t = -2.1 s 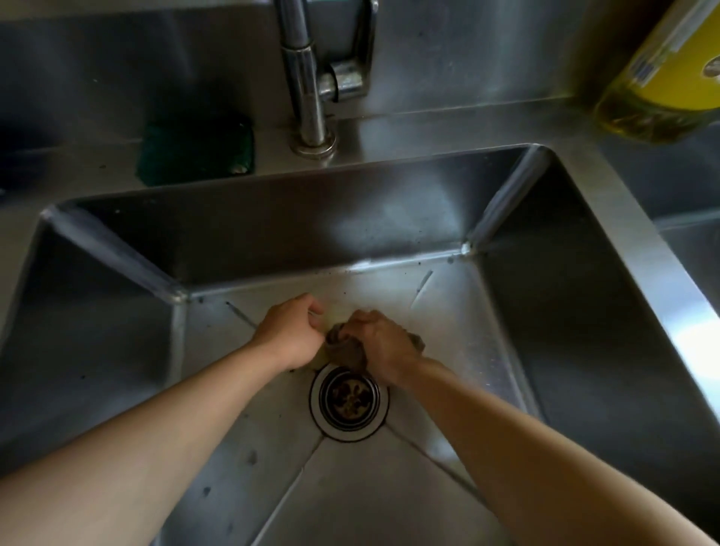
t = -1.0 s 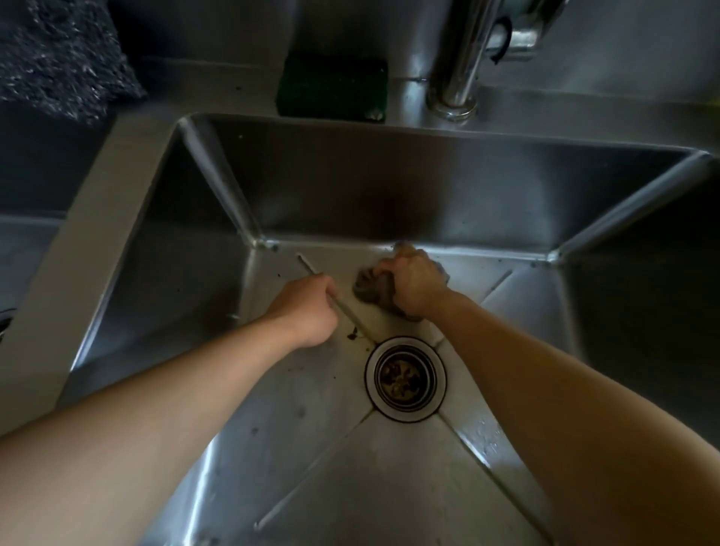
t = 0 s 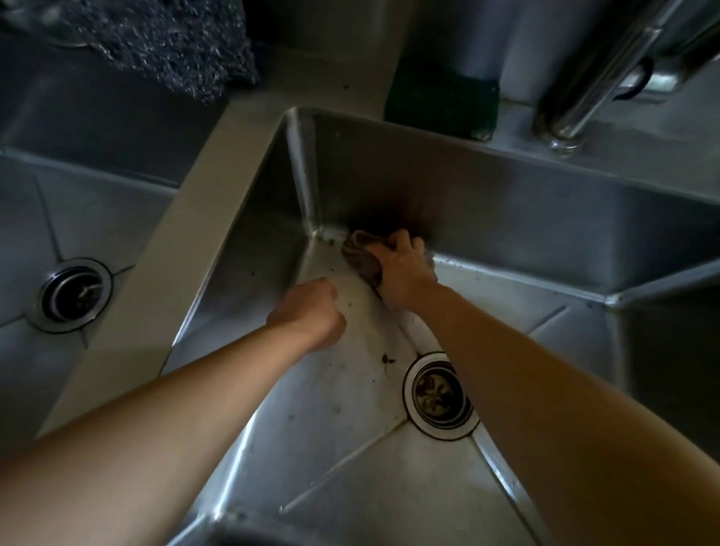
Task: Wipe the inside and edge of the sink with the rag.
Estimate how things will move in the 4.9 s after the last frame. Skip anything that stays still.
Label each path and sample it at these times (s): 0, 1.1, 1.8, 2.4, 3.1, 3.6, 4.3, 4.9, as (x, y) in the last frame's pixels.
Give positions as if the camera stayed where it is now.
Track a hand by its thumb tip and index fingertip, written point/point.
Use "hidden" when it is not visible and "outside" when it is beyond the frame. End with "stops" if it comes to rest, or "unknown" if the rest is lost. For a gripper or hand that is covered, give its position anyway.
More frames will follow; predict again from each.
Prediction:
gray-brown rag: (366, 257) (367, 279) (342, 306) (439, 391) (300, 306) (395, 391) (265, 493) (315, 437)
left hand: (328, 314)/(335, 289) (316, 327)/(315, 299) (288, 331)/(287, 305) (318, 395)/(325, 358) (267, 405)/(267, 359) (298, 448)/(294, 407) (231, 509)/(229, 476) (241, 507)/(251, 471)
right hand: (377, 278)/(366, 242) (375, 285)/(371, 262) (337, 303)/(329, 286) (442, 394)/(429, 370) (302, 306)/(290, 295) (395, 412)/(376, 405) (271, 481)/(250, 477) (314, 444)/(289, 439)

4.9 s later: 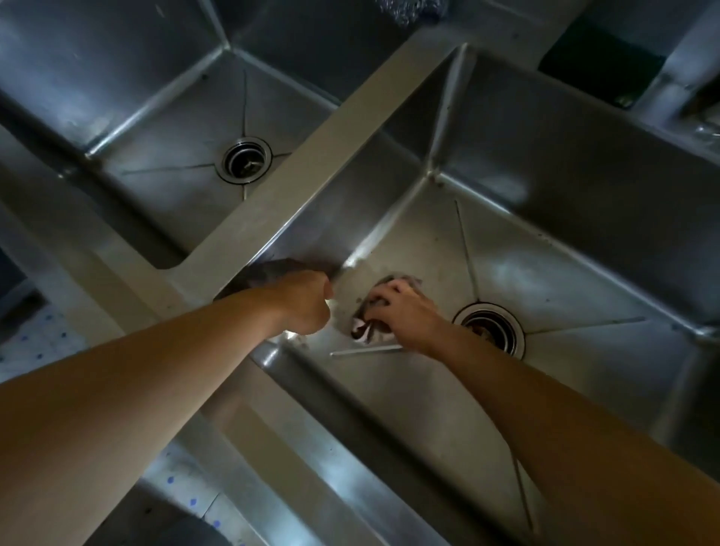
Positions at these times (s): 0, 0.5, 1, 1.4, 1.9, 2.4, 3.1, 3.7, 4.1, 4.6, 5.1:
gray-brown rag: (376, 316) (470, 347) (447, 376) (508, 350) (582, 496) (514, 383) (606, 522) (540, 478) (565, 371) (601, 318) (557, 335)
left hand: (322, 314)/(333, 300) (374, 322)/(381, 310) (414, 332)/(420, 317) (424, 337)/(432, 322) (465, 371)/(466, 362) (458, 338)/(465, 325) (486, 399)/(492, 380) (479, 390)/(484, 375) (485, 349)/(493, 337) (473, 303)/(483, 289) (479, 301)/(491, 284)
right hand: (373, 319)/(356, 310) (467, 345)/(457, 331) (461, 398)/(458, 382) (533, 357)/(528, 323) (583, 495)/(626, 471) (521, 369)/(553, 360) (621, 502)/(618, 499) (546, 453)/(558, 449) (593, 372)/(606, 370) (584, 336)/(613, 300) (576, 339)/(561, 315)

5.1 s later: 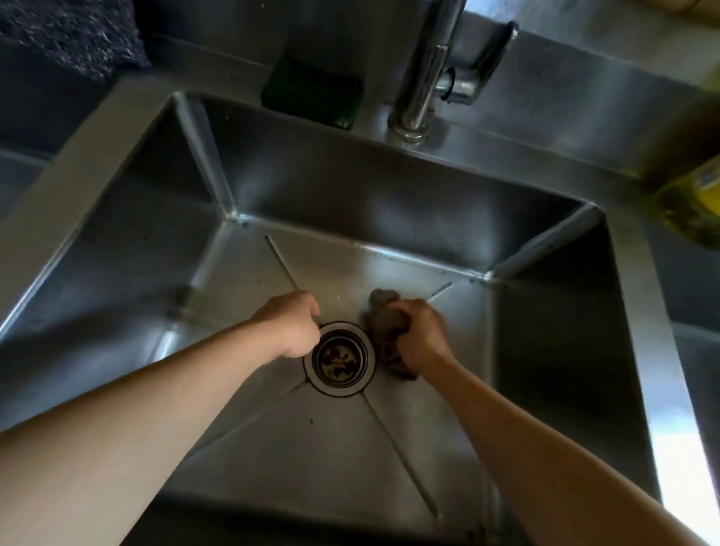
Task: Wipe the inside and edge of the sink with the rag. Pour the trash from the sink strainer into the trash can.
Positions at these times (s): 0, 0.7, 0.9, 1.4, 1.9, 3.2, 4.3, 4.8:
gray-brown rag: (389, 330) (338, 252) (331, 291) (356, 357) (458, 358) (643, 369) (655, 375) (655, 375)
left hand: (309, 332)/(317, 310) (282, 297)/(291, 275) (274, 304)/(281, 282) (274, 341)/(284, 311) (339, 345)/(341, 307) (402, 342)/(407, 303) (279, 369)/(286, 342) (284, 370)/(292, 344)
right hand: (403, 327)/(387, 310) (348, 264)/(335, 232) (342, 299)/(328, 280) (375, 347)/(362, 337) (490, 354)/(467, 328) (641, 361)/(694, 336) (366, 382)/(359, 354) (358, 369)/(354, 358)

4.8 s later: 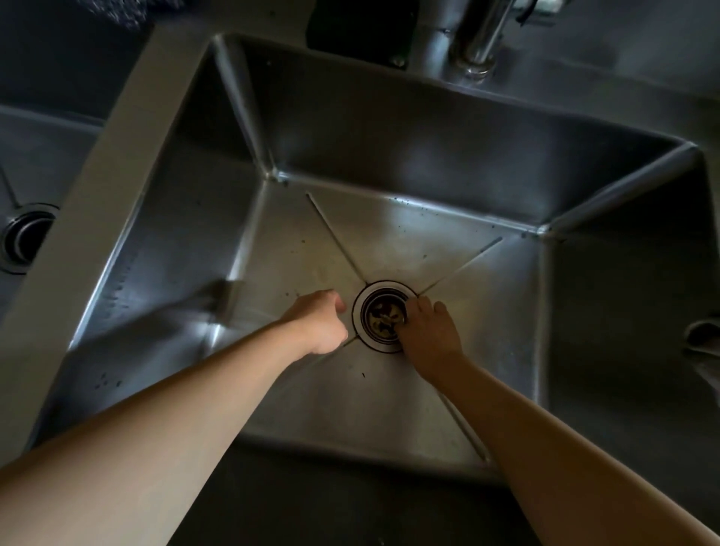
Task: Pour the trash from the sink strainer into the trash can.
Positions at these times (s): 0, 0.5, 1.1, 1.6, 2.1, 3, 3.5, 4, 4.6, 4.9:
metal sink strainer basket: (386, 316) (395, 316) (457, 315) (642, 377) outside outside outside outside outside (533, 516)
left hand: (337, 329)/(341, 305) (344, 332)/(346, 304) (436, 381)/(446, 258) (657, 485)/(651, 309) outside outside outside outside outside/(553, 529) (517, 510)/(533, 495)
right hand: (407, 328)/(400, 316) (422, 361)/(411, 346) (482, 369)/(482, 358) (646, 460)/outside outside outside outside outside outside (521, 510)/(553, 520)

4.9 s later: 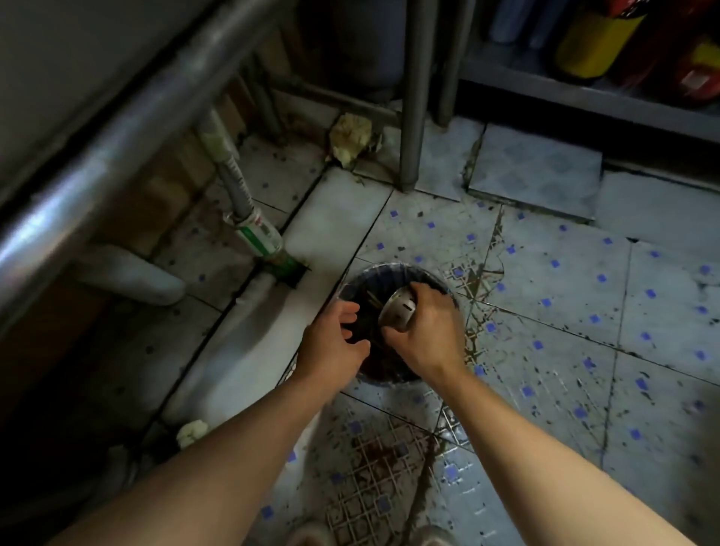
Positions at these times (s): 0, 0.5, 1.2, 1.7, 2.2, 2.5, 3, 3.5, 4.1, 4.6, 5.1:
metal sink strainer basket: (399, 311) (392, 311) (400, 328) (401, 329) (400, 315) (402, 331) (423, 325) (572, 280) hidden hidden hidden
left hand: (367, 341)/(358, 304) (362, 329)/(357, 295) (362, 322)/(356, 289) (367, 329)/(361, 294) (364, 324)/(360, 291) (367, 331)/(361, 297) (373, 343)/(365, 298) (446, 307)/(429, 182) unknown
right hand: (385, 327)/(412, 283) (386, 346)/(405, 301) (400, 351)/(409, 325) (404, 350)/(417, 320) (393, 344)/(413, 306) (402, 347)/(417, 313) (415, 353)/(441, 289) (573, 366)/outside unknown

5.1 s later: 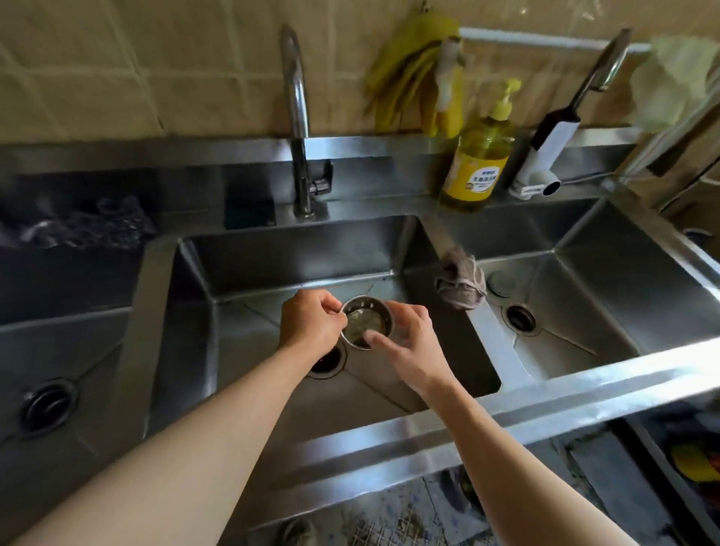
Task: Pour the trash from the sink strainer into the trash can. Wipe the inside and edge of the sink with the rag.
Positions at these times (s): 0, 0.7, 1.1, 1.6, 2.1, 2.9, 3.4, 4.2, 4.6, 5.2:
gray-brown rag: (460, 279) (460, 279) (460, 279) (460, 279) (460, 279) (448, 271) (442, 276) (457, 300) (411, 311) (357, 312)
metal sink strainer basket: (366, 322) (325, 331) (323, 358) stops
left hand: (341, 315)/(344, 309) (285, 330)/(286, 321) (284, 347)/(286, 341) (284, 348)/(284, 340) (296, 324)/(297, 316) (385, 282)/(387, 270) (406, 273)/(404, 263) (417, 281)/(419, 272) (364, 289)/(365, 276) (292, 307)/(291, 296)
right hand: (362, 336)/(376, 306) (337, 323)/(337, 327) (337, 344)/(335, 345) (330, 348)/(334, 342) (350, 320)/(353, 325) (439, 284)/(457, 245) (450, 273)/(443, 265) (455, 299)/(456, 295) (418, 309)/(418, 283) (359, 304)/(360, 286)

